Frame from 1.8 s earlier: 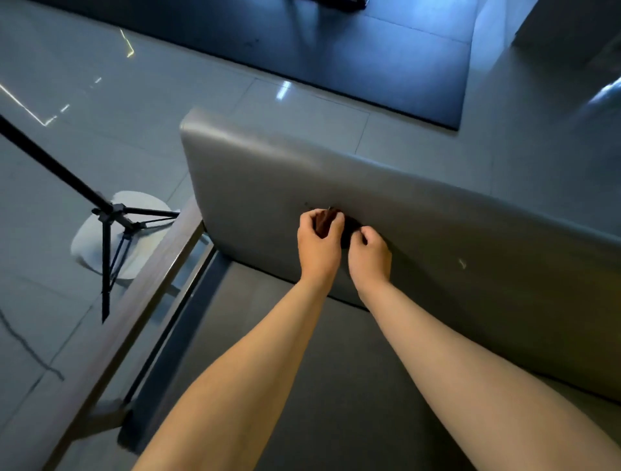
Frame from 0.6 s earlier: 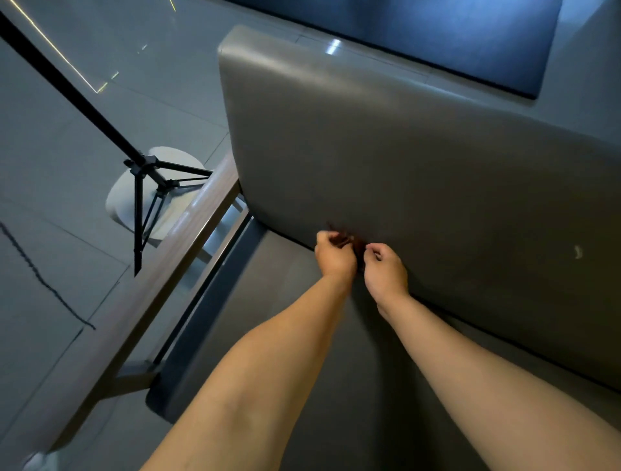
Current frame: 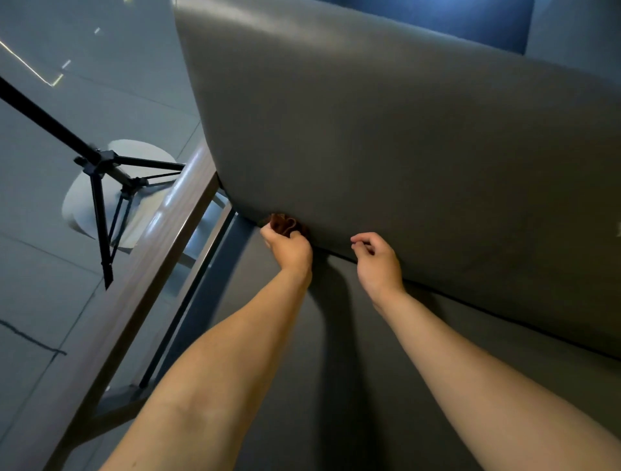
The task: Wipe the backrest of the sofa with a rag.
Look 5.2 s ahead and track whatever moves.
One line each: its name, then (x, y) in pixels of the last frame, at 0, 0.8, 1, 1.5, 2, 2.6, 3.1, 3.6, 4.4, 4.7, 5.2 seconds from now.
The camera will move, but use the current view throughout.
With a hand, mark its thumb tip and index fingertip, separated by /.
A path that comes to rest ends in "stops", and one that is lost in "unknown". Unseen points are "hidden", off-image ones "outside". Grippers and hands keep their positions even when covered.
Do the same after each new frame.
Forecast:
dark brown rag: (285, 225) (321, 243) (347, 250) (344, 252) (401, 255) (393, 193) (393, 174) (396, 167) (599, 159) (539, 198) (575, 165)
left hand: (293, 235)/(276, 222) (329, 253)/(320, 240) (353, 262)/(346, 249) (355, 263)/(343, 251) (380, 255)/(370, 213) (348, 245)/(350, 188) (363, 182)/(345, 179) (378, 181)/(366, 186) (468, 203)/(504, 132) (466, 186)/(545, 100) (459, 193)/(533, 111)
right hand: (360, 242)/(351, 238) (379, 257)/(370, 253) (396, 264)/(387, 259) (398, 269)/(395, 265) (411, 252)/(419, 247) (398, 185)/(404, 178) (414, 172)/(428, 169) (431, 157)/(441, 165) outside (537, 217)/(564, 208) (550, 159)/(600, 151)

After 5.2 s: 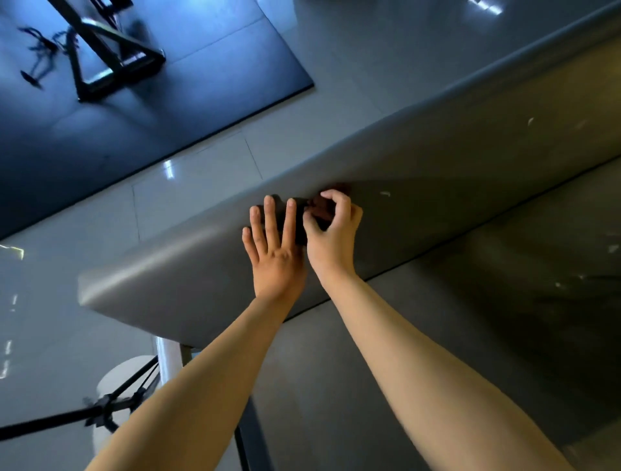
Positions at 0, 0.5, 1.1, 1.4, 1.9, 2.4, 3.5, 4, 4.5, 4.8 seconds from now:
dark brown rag: (320, 209) (374, 263) (360, 256) (350, 204) (379, 219) (377, 210) (378, 209) (371, 216) (377, 215) (401, 257)
left hand: (301, 248)/(284, 202) (323, 281)/(326, 242) (321, 290)/(324, 253) (313, 243)/(319, 198) (330, 201)/(328, 165) (356, 195)/(358, 151) (356, 196)/(355, 151) (355, 196)/(354, 151) (358, 199)/(355, 158) (388, 261)/(381, 237)
right hand: (310, 214)/(322, 197) (375, 265)/(385, 254) (359, 259)/(367, 245) (354, 209)/(361, 189) (396, 219)/(397, 214) (372, 220)/(378, 204) (372, 209)/(371, 208) (356, 222)/(355, 220) (370, 216)/(361, 218) (408, 246)/(407, 241)

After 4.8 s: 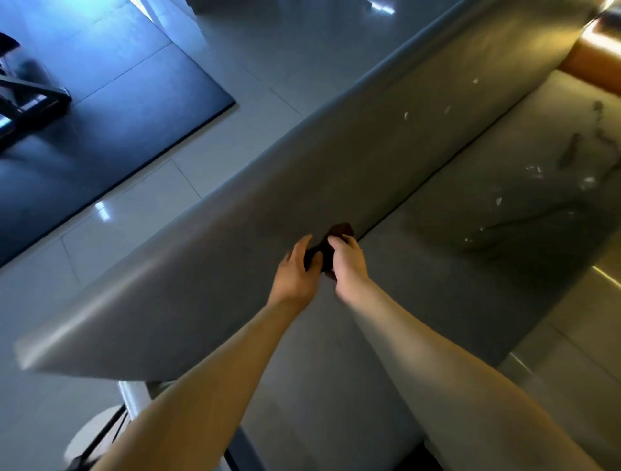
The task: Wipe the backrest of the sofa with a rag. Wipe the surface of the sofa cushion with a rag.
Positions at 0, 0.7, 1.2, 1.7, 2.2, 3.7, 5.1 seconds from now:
dark brown rag: (328, 248) (442, 353) (531, 323) (448, 272) (474, 275) (472, 294) (451, 243)
left hand: (317, 254)/(308, 235) (423, 344)/(424, 341) (529, 323)/(511, 321) (445, 280)/(442, 267) (497, 303)/(500, 287) (468, 300)/(467, 286) (440, 264)/(435, 240)
right hand: (330, 238)/(331, 233) (458, 336)/(477, 334) (542, 323)/(532, 324) (493, 297)/(489, 288) (503, 293)/(496, 284) (478, 304)/(485, 293) (454, 255)/(452, 243)

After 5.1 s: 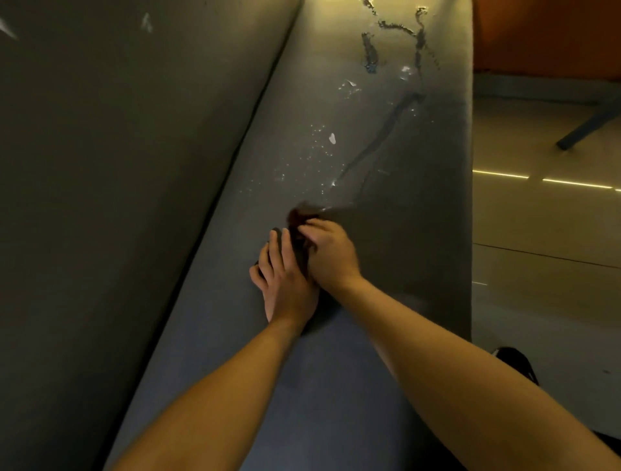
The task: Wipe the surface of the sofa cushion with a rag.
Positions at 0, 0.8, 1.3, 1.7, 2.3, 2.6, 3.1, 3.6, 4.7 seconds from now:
dark brown rag: (303, 225) (305, 222) (346, 244) (437, 199) (429, 201) (438, 240) (451, 223) (463, 173) (468, 167)
left hand: (309, 263)/(281, 233) (313, 261)/(284, 233) (313, 259)/(298, 230) (419, 259)/(401, 230) (420, 258)/(397, 224) (429, 242)/(407, 217) (448, 239)/(427, 221) (448, 237)/(440, 209) (473, 189)/(462, 166)
right hand: (316, 240)/(305, 225) (318, 237)/(306, 223) (366, 262)/(345, 245) (451, 221)/(440, 198) (447, 219)/(425, 203) (453, 249)/(431, 240) (467, 240)/(447, 232) (472, 191)/(464, 169) (461, 177)/(451, 172)

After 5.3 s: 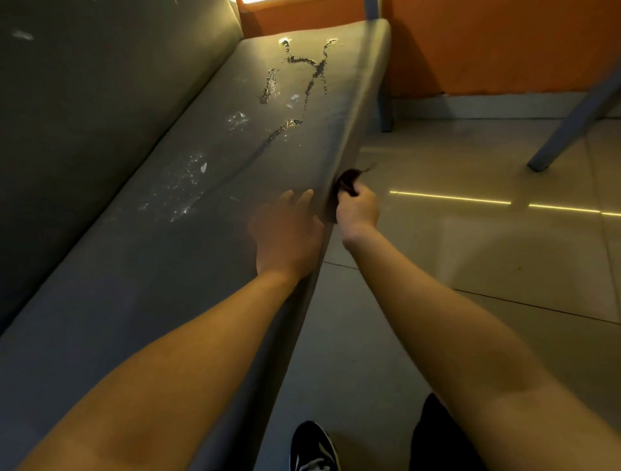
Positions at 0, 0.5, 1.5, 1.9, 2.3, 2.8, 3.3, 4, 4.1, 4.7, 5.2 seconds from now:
dark brown rag: (346, 183) (354, 193) (340, 213) (340, 204) (299, 187) (224, 210) (263, 193) (269, 189) (269, 189) (249, 194) (272, 203)
left hand: (314, 216)/(306, 192) (314, 217)/(305, 192) (313, 217)/(305, 192) (307, 215)/(303, 192) (285, 204)/(287, 183) (208, 213)/(208, 192) (260, 207)/(266, 191) (274, 204)/(279, 188) (275, 206)/(279, 188) (254, 208)/(261, 192) (278, 223)/(282, 205)
right hand: (342, 190)/(341, 182) (348, 199)/(348, 193) (333, 232)/(326, 218) (335, 219)/(334, 201) (311, 204)/(303, 182) (240, 208)/(224, 194) (289, 197)/(288, 180) (292, 195)/(287, 181) (292, 195)/(287, 182) (291, 197)/(287, 182) (296, 206)/(289, 190)

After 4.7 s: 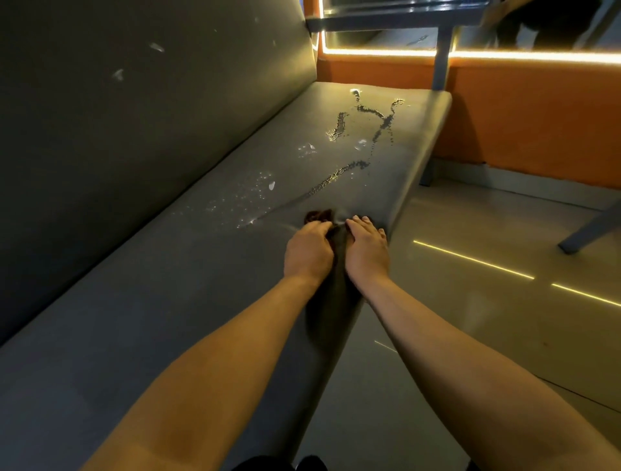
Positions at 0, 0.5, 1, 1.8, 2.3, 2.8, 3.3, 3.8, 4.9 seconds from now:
dark brown rag: (318, 219) (339, 232) (272, 218) (210, 212) (209, 213) (229, 196) (225, 193) (230, 185) (309, 198)
left hand: (321, 233)/(327, 220) (343, 251)/(346, 236) (263, 223)/(265, 208) (213, 216)/(204, 203) (214, 223)/(204, 204) (233, 210)/(234, 193) (228, 205)/(229, 190) (233, 194)/(234, 182) (306, 209)/(311, 195)
right hand: (355, 230)/(351, 216) (361, 240)/(354, 224) (309, 232)/(311, 214) (270, 218)/(267, 207) (252, 216)/(247, 205) (255, 226)/(248, 229) (256, 228)/(247, 229) (298, 212)/(298, 206) (322, 215)/(321, 202)

